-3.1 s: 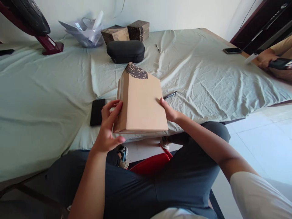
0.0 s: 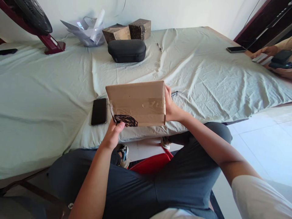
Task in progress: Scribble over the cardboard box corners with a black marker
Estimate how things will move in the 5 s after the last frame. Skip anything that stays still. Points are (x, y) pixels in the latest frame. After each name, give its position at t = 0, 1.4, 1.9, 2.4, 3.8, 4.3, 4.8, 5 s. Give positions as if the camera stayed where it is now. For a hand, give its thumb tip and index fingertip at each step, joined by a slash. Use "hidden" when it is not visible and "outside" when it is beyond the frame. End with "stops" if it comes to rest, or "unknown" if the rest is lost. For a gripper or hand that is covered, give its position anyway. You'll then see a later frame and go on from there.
cardboard box with scribbled corner: (137, 104) hidden (133, 103) hidden (135, 101) (137, 108) (138, 112) (139, 113)
black marker: (174, 93) (170, 98) (177, 99) (185, 99) (200, 90) (176, 113) (166, 116) (164, 117)
right hand: (150, 122)/(158, 82) (163, 100)/(160, 100) (158, 101)/(157, 97) (169, 91)/(164, 87) (155, 102)/(158, 104) (152, 103)/(147, 103) (140, 112)/(136, 108) (143, 113)/(137, 110)

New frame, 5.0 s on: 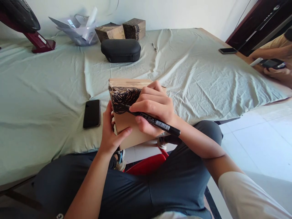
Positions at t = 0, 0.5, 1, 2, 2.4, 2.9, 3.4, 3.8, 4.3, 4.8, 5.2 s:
cardboard box with scribbled corner: (132, 114) (132, 114) (118, 101) (112, 94) (113, 95) (113, 94) (121, 100) (127, 101) (129, 102) (131, 103) (132, 99)
black marker: (154, 120) (155, 120) (175, 80) (159, 100) (155, 101) (159, 100) (164, 101) stops
black marker cap: hidden hidden (150, 101) (150, 101) (144, 102) (149, 99) hidden hidden hidden hidden hidden
black smartphone: (92, 114) (92, 114) (92, 114) (92, 114) (92, 114) (92, 114) (92, 114) (92, 114) (91, 110) (82, 108) (72, 118)
left hand: (132, 128)/(113, 102) (131, 129)/(112, 102) (124, 121)/(91, 98) (125, 121)/(90, 98) (123, 122)/(91, 98) (123, 121)/(94, 98) (125, 125)/(112, 106) (125, 131)/(122, 120) (104, 116)/(90, 111) (88, 104)/(79, 107) (100, 118)/(70, 114)
right hand: (134, 116)/(129, 113) (135, 113)/(130, 110) (163, 80)/(165, 70) (160, 102)/(155, 100) (147, 104)/(146, 100) (155, 101)/(154, 99) (149, 116)/(145, 88) (146, 125)/(147, 88) unknown

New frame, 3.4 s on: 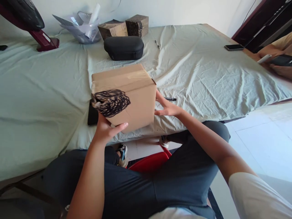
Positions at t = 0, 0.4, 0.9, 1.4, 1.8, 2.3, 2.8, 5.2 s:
cardboard box with scribbled corner: (125, 97) (131, 99) (133, 100) (134, 101) (136, 97) (136, 96) (135, 96) (136, 90)
black smartphone: (93, 113) (93, 113) (96, 108) (89, 106) (84, 114) (96, 115) (100, 116) (96, 111)
left hand: (129, 122)/(116, 104) (129, 129)/(126, 118) (108, 113)/(94, 109) (93, 101)/(84, 104) (105, 115)/(77, 111) (119, 116)/(90, 111) (121, 117)/(93, 111) unknown
right hand: (153, 114)/(149, 86) (150, 123)/(150, 86) unknown

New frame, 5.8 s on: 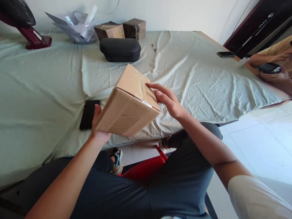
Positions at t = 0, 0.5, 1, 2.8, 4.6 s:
cardboard box with scribbled corner: (128, 103) (138, 103) (131, 94) (125, 101) hidden
right hand: (154, 90)/(144, 86) (155, 91)/(143, 97) (150, 120)/(149, 78) unknown

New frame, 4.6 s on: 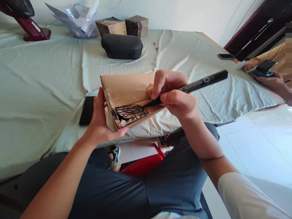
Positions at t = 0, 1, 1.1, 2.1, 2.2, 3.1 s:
cardboard box with scribbled corner: hidden (130, 96) (131, 96) (108, 92) (109, 91) (109, 94)
black marker: (188, 88) (169, 99) (168, 99) (167, 98) (166, 99) (157, 97)
right hand: (154, 97)/(158, 98) (165, 101)/(163, 100) (165, 101)/(162, 99) (164, 100)/(160, 97) (164, 101)/(159, 98) (152, 97)/(150, 97)

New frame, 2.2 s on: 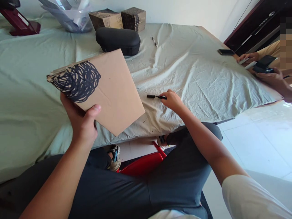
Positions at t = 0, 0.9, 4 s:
cardboard box with scribbled corner: (104, 90) (105, 93) (128, 87)
black marker: (165, 97) (156, 95) (167, 102)
left hand: (102, 110)/(78, 88) (103, 113)/(76, 89) (82, 99)/(53, 91)
right hand: (163, 99)/(159, 96) (151, 95)/(149, 95) (145, 112)/(149, 77)

